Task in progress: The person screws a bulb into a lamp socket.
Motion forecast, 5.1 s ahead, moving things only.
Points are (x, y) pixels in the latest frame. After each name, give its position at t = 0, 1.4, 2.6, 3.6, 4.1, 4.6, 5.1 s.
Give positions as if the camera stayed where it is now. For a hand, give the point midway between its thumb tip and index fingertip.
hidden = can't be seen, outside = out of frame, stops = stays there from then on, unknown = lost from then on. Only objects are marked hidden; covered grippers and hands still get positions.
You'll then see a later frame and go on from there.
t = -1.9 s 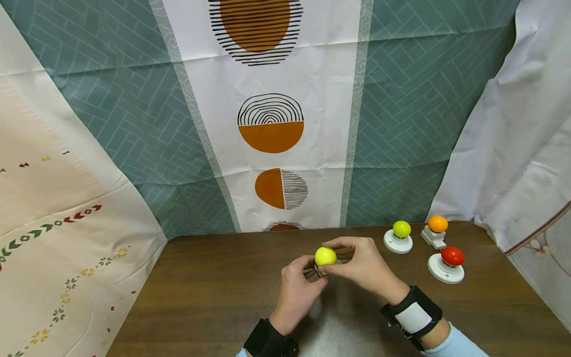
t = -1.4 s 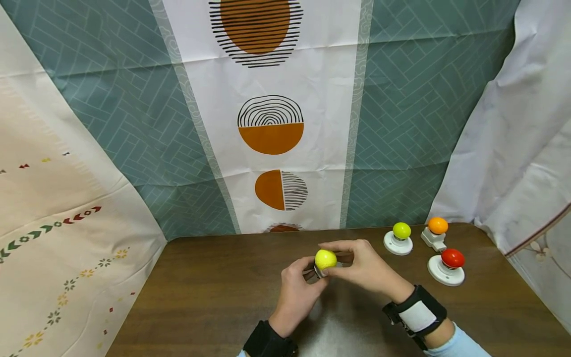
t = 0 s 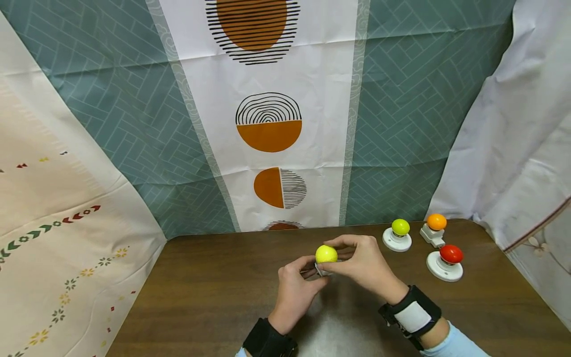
yellow light bulb: (327, 255) (321, 251) (326, 259) (370, 244) (396, 249) (406, 250) (409, 250)
white square lamp socket: (324, 271) (320, 264) (326, 271) (363, 258) (386, 263) (398, 264) (399, 263)
left hand: (323, 268) (318, 260) (321, 267) (288, 254) (288, 257) stops
right hand: (321, 256) (321, 251) (322, 267) (365, 254) (390, 257) (403, 262) (404, 260)

